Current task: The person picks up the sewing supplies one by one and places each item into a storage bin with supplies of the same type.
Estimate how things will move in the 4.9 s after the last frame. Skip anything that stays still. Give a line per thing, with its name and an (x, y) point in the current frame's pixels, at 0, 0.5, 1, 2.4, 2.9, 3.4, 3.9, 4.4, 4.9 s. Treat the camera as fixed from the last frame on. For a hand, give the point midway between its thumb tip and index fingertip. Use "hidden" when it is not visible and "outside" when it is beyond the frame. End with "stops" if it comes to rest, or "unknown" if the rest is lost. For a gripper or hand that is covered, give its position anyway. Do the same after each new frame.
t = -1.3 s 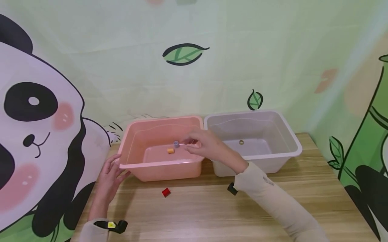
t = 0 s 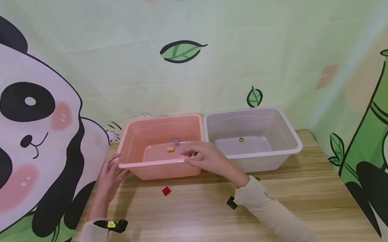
right hand: (181, 155) (181, 159) (179, 168) (171, 181) (168, 183) stops

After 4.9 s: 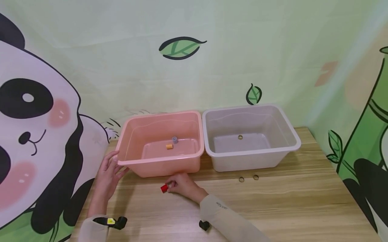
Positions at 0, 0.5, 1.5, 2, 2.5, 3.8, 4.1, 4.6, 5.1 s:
red thread spool: (164, 188) (164, 189) (168, 184) (168, 184) (169, 185) (174, 175) (175, 173) (176, 171) (178, 166)
right hand: (166, 182) (166, 184) (170, 180) (170, 180) (170, 180) (176, 171) (178, 170) (178, 167) (180, 163)

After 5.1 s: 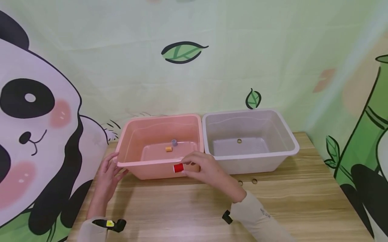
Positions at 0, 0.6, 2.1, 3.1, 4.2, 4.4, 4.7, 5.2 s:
red thread spool: (178, 168) (181, 164) (186, 161) (187, 154) (190, 146) (190, 145) (189, 144) (187, 140)
right hand: (180, 165) (182, 161) (186, 159) (187, 152) (190, 145) (190, 144) (189, 143) (187, 140)

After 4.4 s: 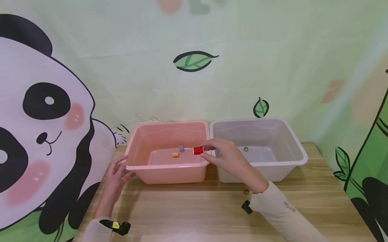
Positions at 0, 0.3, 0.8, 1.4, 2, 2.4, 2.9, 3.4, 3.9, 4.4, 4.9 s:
red thread spool: (198, 151) (197, 149) (195, 146) (194, 146) (195, 144) (195, 142) (194, 140) (194, 138) (193, 137) (191, 135) (189, 132)
right hand: (197, 149) (197, 148) (195, 145) (195, 146) (196, 143) (196, 142) (195, 140) (195, 138) (194, 137) (192, 135) (190, 132)

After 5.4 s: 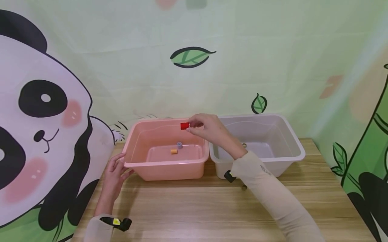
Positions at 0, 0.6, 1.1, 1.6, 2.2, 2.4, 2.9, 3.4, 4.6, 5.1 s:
red thread spool: (185, 126) (181, 122) (180, 120) (178, 118) (178, 116) (177, 118) (180, 121) (179, 122) (171, 122) (169, 123)
right hand: (185, 127) (182, 124) (181, 122) (180, 119) (179, 118) (179, 119) (181, 123) (180, 123) (173, 124) (171, 124)

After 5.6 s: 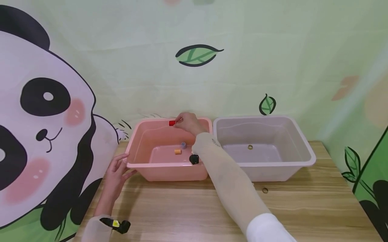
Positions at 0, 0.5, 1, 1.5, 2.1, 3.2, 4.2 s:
red thread spool: (172, 123) (168, 124) (166, 149) stops
right hand: (174, 124) (170, 126) (169, 126) (178, 121) (184, 122) (199, 132) (217, 145)

